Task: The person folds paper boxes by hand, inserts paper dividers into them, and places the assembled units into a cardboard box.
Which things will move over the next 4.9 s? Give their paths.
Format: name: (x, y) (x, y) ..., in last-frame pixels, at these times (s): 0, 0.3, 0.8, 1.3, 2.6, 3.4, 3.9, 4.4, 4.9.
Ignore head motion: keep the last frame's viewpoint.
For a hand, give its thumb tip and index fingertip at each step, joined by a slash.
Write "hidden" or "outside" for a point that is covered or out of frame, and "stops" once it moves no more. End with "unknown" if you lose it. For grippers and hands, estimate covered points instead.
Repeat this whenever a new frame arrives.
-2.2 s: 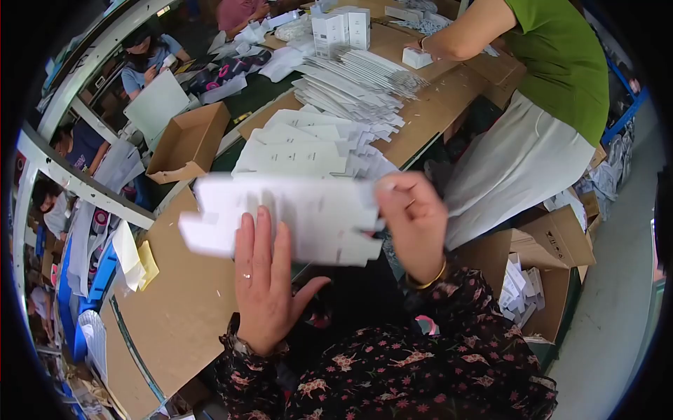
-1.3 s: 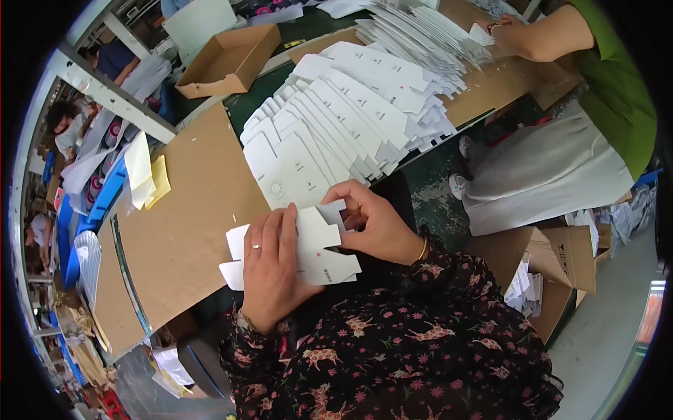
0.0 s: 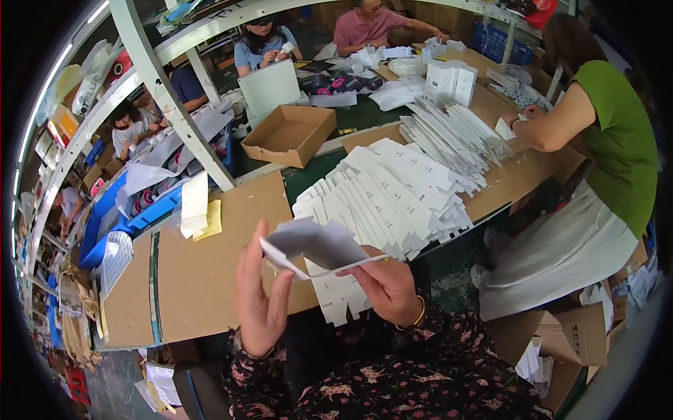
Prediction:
white paper box: (316, 250) (323, 259) (311, 268) (333, 281) (367, 294) (420, 316) (446, 324) (462, 309) (457, 317)
left hand: (322, 299)/(263, 229) (353, 301)/(284, 215) (311, 272)/(292, 233) (330, 291)/(335, 263) (383, 314)/(392, 267) (411, 353)/(424, 255) (435, 363)/(457, 279) (452, 349)/(470, 255) (456, 361)/(455, 268)
right hand: (354, 280)/(338, 254) (352, 270)/(338, 244) (343, 279)/(331, 246) (342, 290)/(339, 271) (385, 302)/(386, 274) (445, 310)/(449, 289) (489, 360)/(499, 365) (492, 363)/(491, 369) (484, 376)/(483, 381)

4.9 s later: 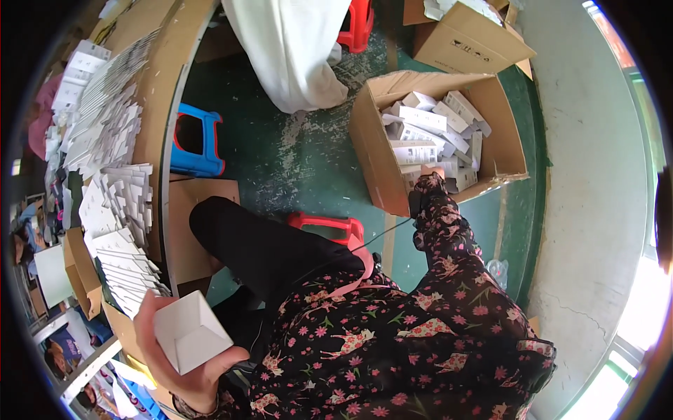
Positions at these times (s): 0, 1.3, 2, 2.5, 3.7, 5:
white paper box: (191, 332) (214, 366) (205, 350) (208, 348) (159, 332) hidden
white paper box with sticker: hidden (134, 323) (134, 291) (138, 285) hidden hidden
left hand: (245, 365)/(140, 299) (223, 367)/(159, 326) (196, 331)/(133, 301) (200, 329)/(135, 294) (153, 355)/(122, 330) (190, 330)/(181, 327)
right hand: (419, 163)/(426, 165) (167, 324)/(131, 279) (186, 298)/(156, 254) (192, 294)/(162, 248) (315, 152)/(304, 162) (266, 186)/(261, 184)

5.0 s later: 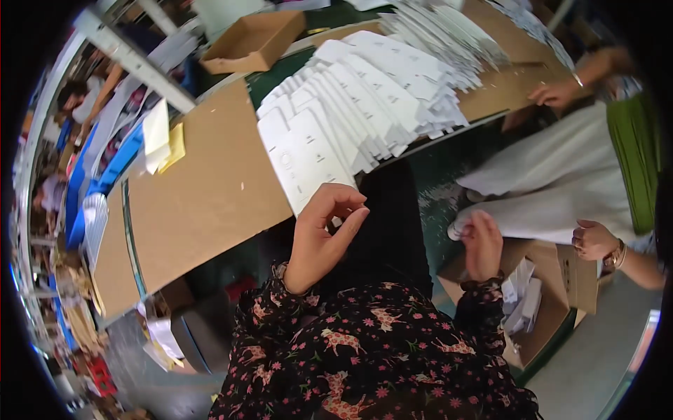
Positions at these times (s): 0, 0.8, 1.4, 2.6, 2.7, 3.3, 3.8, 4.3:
white paper box: (305, 163) (332, 113) (327, 141) (319, 266) (352, 259) (438, 179) (492, 175) (506, 152)
left hand: (357, 211)/(355, 198) (348, 184)/(333, 148) (342, 203)/(356, 135) (364, 286)/(350, 219) (373, 282)/(353, 217) (408, 255)/(392, 190) (422, 223)/(409, 169) (436, 186)/(433, 143)
right hand: (479, 220)/(474, 214) (393, 147)/(395, 146) (397, 164)/(399, 157) (377, 232)/(370, 213) (389, 235)/(378, 208) (410, 251)/(402, 195) (442, 235)/(457, 203) (458, 233)/(471, 224)

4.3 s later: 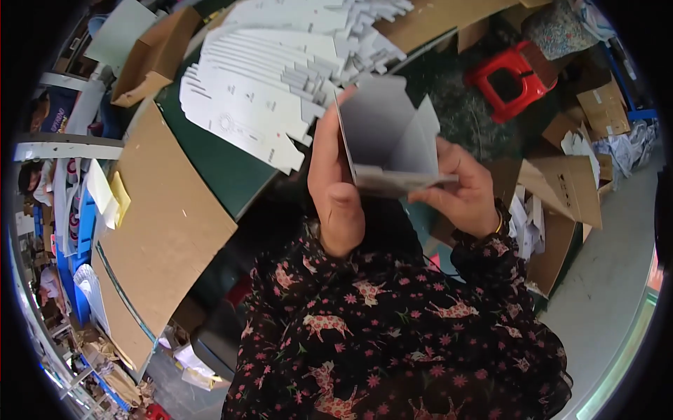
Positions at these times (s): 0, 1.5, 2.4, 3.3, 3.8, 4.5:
white paper box: (391, 142) (426, 183) (399, 202) (452, 146) (542, 228) hidden
white paper box: (244, 121) (244, 121) (244, 121) (244, 121) (244, 121) (263, 112)
left hand: (354, 166)/(348, 104) (432, 221)/(432, 160) (414, 231)/(395, 164) (414, 192)/(438, 167) (361, 162)/(365, 140) (305, 160)/(294, 139)
right hand: (413, 199)/(427, 185) (445, 164)/(441, 139) (408, 202)/(407, 180) (468, 172)/(440, 168) (532, 184)/(526, 176) (337, 116)/(351, 111)

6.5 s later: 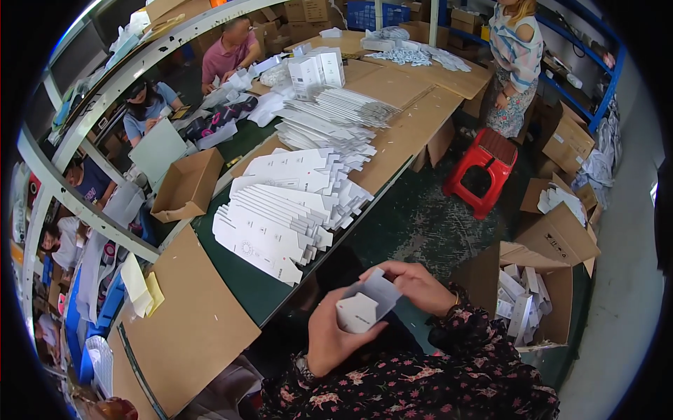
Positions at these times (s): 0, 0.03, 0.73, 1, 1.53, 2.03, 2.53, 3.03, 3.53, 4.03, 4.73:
white paper box: (367, 302) (366, 301) (353, 302) (354, 301) (355, 300) (356, 301) (356, 302) (357, 301) (360, 304) (358, 305) (324, 280)
left hand: (383, 330)/(357, 290) (381, 328)/(354, 288) (370, 328)/(335, 285) (370, 328)/(336, 283) (372, 325)/(339, 286) (372, 326)/(339, 281) (376, 326)/(343, 284) (375, 327)/(344, 285) (374, 330)/(343, 283) (374, 332)/(348, 281) (343, 284)/(323, 253)
right hand: (384, 305)/(368, 280) (386, 306)/(367, 279) (374, 328)/(355, 286) (374, 327)/(355, 284) (374, 325)/(355, 282) (376, 326)/(358, 281) (376, 327)/(359, 282) (377, 328)/(359, 283) (377, 331)/(361, 286) (381, 334)/(362, 286) (369, 293)/(361, 263)

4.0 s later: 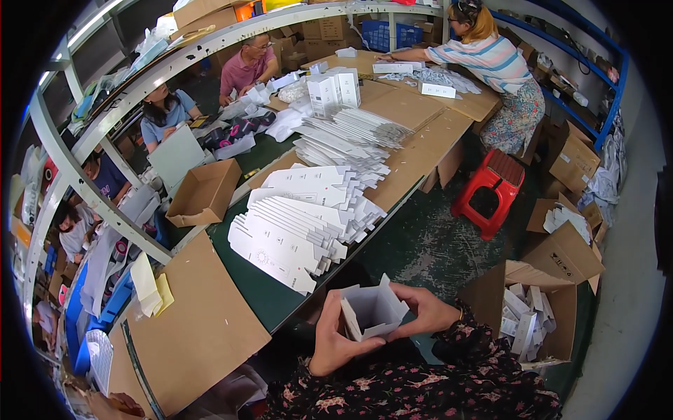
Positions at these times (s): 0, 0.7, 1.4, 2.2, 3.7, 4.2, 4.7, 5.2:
white paper box: (372, 311) (350, 283) (371, 303) (387, 309) (380, 312) (397, 297) (529, 289) hidden
left hand: (384, 339)/(361, 291) (358, 293)/(338, 264) (361, 302)/(365, 280) (400, 331)/(388, 290) (397, 332)/(379, 276) (402, 327)/(395, 297) (365, 300)/(361, 284) (308, 294)/(300, 283)
right hand: (391, 342)/(374, 296) (380, 303)/(375, 273) (391, 302)/(382, 284) (396, 298)/(390, 289) (392, 310)/(394, 298) (418, 295)/(398, 317) (511, 269)/(501, 266) (340, 262)/(344, 252)

